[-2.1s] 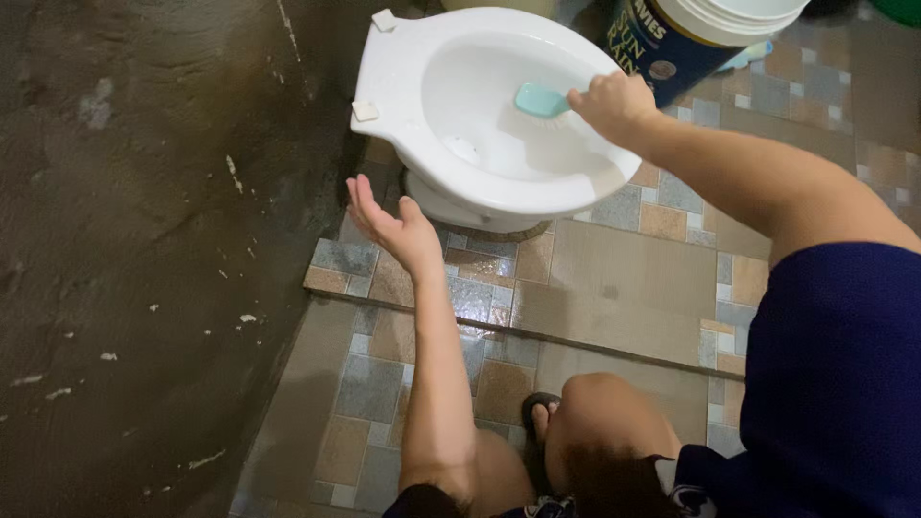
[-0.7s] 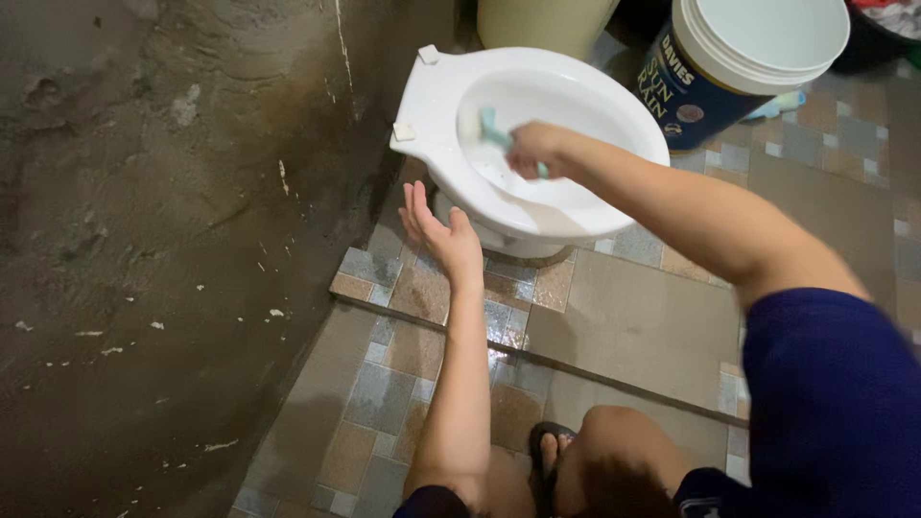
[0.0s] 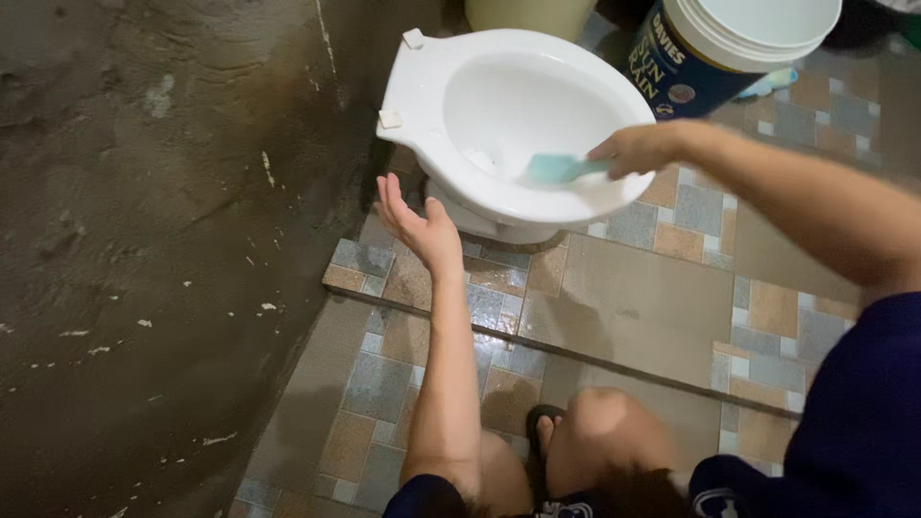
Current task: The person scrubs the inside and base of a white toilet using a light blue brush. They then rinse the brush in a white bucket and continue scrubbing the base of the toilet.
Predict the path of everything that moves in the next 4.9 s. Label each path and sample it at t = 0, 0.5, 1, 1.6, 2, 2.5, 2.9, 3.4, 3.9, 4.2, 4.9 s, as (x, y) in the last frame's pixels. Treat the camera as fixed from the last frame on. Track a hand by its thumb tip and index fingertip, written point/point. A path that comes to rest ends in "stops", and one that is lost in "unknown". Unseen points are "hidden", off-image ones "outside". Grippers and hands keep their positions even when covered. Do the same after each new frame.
light blue toilet brush: (570, 168) (514, 91) (479, 102) (494, 135) (484, 155) (465, 155) (459, 153) (449, 170) (442, 177) (451, 189) (455, 190)
left hand: (429, 201)/(391, 175) (439, 205)/(399, 176) (438, 207)/(400, 177) (431, 204)/(392, 174) (427, 209)/(387, 180) (447, 215)/(413, 180) (465, 203)/(433, 163) (426, 231)/(397, 189) (394, 283)/(363, 243) (385, 308)/(354, 272) (416, 284)/(388, 244)
right hand: (607, 180)/(587, 161) (569, 85)/(540, 79) (532, 91)/(502, 87) (533, 126)/(530, 132) (516, 151)/(506, 153) (489, 139)/(486, 144) (481, 138)/(479, 140) (470, 156)/(470, 157) (481, 168)/(485, 170) (465, 187)/(475, 189) (459, 187)/(464, 192)

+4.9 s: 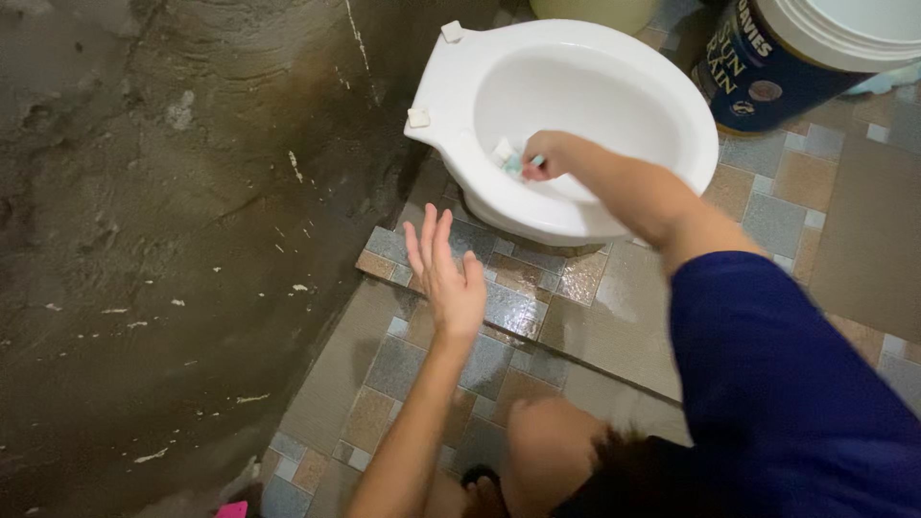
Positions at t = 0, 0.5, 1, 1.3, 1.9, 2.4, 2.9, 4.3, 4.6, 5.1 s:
light blue toilet brush: (515, 164) (516, 147) (529, 143) (533, 146) (532, 154) (529, 166) (530, 156) (531, 168) (537, 157) (522, 188)
left hand: (468, 257)/(446, 212) (465, 260)/(443, 216) (471, 262)/(452, 218) (479, 255)/(460, 211) (503, 240)/(489, 195) (502, 218)/(481, 174) (494, 221)/(473, 175) (503, 240)/(481, 199) (501, 245)/(479, 205) (505, 239)/(485, 199)
right hand: (519, 162)/(523, 168) (531, 142)/(534, 150) (552, 134)/(545, 145) (545, 145)/(544, 152) (551, 161)/(559, 164) (539, 147)/(539, 150) (551, 136)/(551, 137) (541, 178)/(537, 178) (562, 145)/(552, 152) (563, 163)/(556, 164)

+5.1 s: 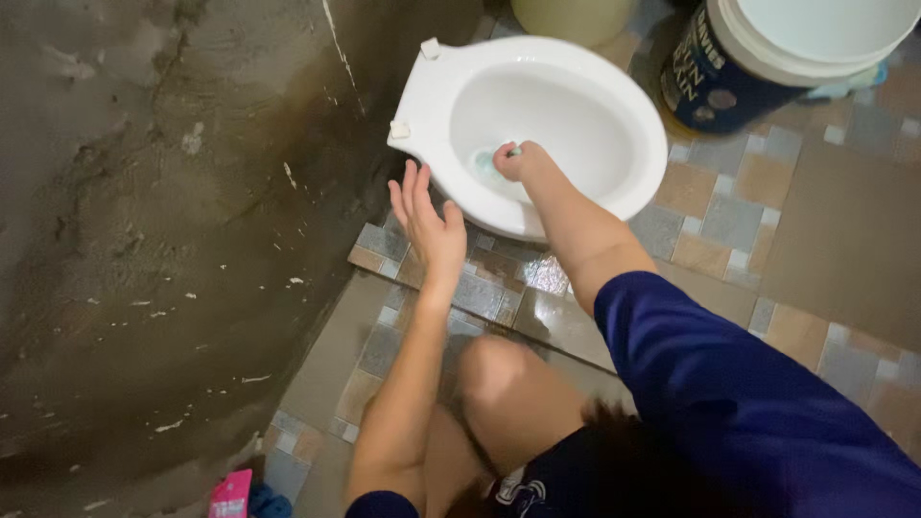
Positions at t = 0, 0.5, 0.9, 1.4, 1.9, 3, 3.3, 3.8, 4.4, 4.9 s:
light blue toilet brush: (486, 163) (493, 174) (500, 174) (500, 154) (510, 144) (503, 125) (577, 110) (548, 126) (530, 144) (483, 147)
left hand: (448, 205)/(426, 167) (464, 205)/(442, 168) (455, 183)/(433, 149) (469, 157)/(452, 123) (474, 139)/(461, 106) (462, 115)/(445, 82) (458, 115)/(441, 83) (482, 115)/(468, 82) (465, 118)/(450, 85) (418, 127)/(400, 96)
right hand: (526, 137)/(518, 139) (521, 156)/(516, 155) (527, 161)/(526, 159) (534, 142)/(534, 140) (546, 132)/(541, 133) (538, 106)/(527, 108) (595, 122)/(589, 130) (577, 129)/(571, 132) (560, 154)/(551, 146) (506, 130)/(509, 133)

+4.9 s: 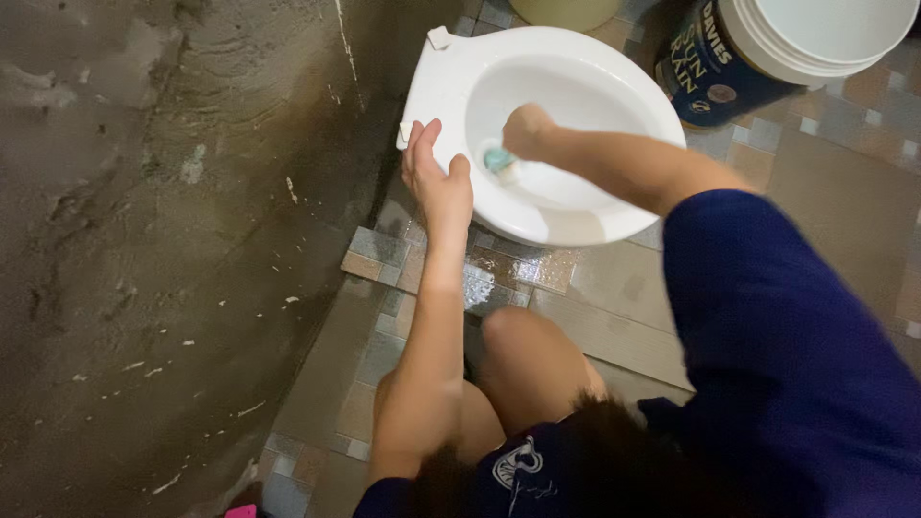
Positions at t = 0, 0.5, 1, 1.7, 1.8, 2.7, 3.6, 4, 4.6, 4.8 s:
light blue toilet brush: (498, 160) (514, 167) (514, 173) (517, 165) (525, 166) (513, 159) (522, 162) (505, 167) (509, 167) (501, 176)
left hand: (457, 161)/(435, 123) (448, 167)/(426, 130) (465, 168)/(447, 131) (469, 158)/(452, 119) (465, 155)/(449, 117) (468, 159)/(451, 118) (476, 166)/(460, 124) (475, 163)/(460, 119) (469, 160)/(450, 118) (466, 158)/(445, 117)
right hand: (524, 143)/(526, 146) (536, 169)/(544, 179) (521, 177)/(523, 182) (541, 171)/(540, 171) (549, 176)/(549, 172) (530, 166)/(532, 172) (550, 155)/(537, 153) (519, 152)/(522, 155) (527, 156)/(523, 155) (513, 160)/(513, 162)

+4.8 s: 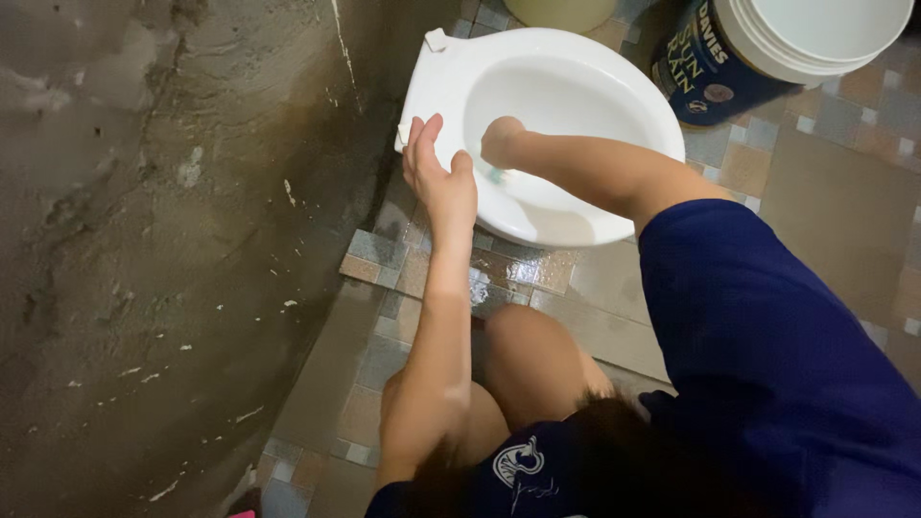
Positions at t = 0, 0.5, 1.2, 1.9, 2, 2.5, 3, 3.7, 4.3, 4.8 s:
light blue toilet brush: (495, 174) (498, 158) (499, 156) (493, 147) (492, 142) (491, 132) (527, 164) (615, 191) (537, 249) (434, 283)
left hand: (461, 157)/(437, 119) (459, 161)/(435, 122) (459, 154)/(438, 117) (469, 147)/(448, 110) (470, 148)/(448, 110) (472, 142)/(449, 104) (473, 139)/(451, 101) (451, 190)/(430, 156) (409, 340)/(387, 307) (396, 371)/(380, 343)
right hand: (505, 158)/(506, 160) (519, 161)/(528, 164) (536, 142)/(533, 143) (526, 134)/(520, 136) (522, 129)/(515, 130) (517, 129)/(513, 132) (561, 161)/(549, 165) (670, 198)/(639, 186) (596, 288)/(574, 261) (473, 319)/(461, 292)

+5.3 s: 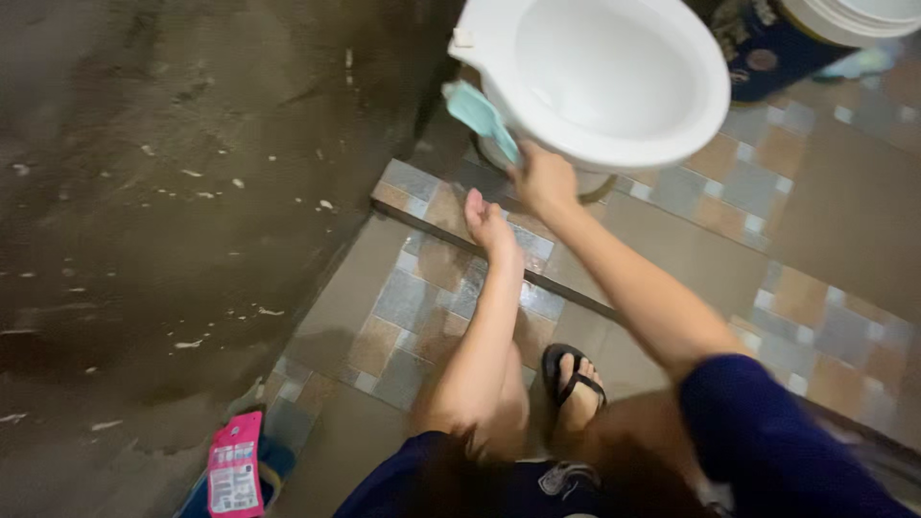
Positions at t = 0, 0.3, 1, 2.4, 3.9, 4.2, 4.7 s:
light blue toilet brush: (489, 124) (513, 149) (648, 161) (544, 112) (564, 114) (565, 107) (557, 115)
left hand: (495, 206)/(475, 186) (497, 205)/(480, 183) (547, 205)/(533, 177) (553, 203)/(544, 177) (529, 209)/(521, 183) (535, 201)/(526, 175) (554, 199)/(545, 175)
right hand: (513, 168)/(521, 140) (529, 201)/(540, 183) (689, 213)/(691, 206) (561, 151)/(562, 144) (573, 141)/(580, 143) (577, 140)/(583, 140) (569, 142)/(576, 146)

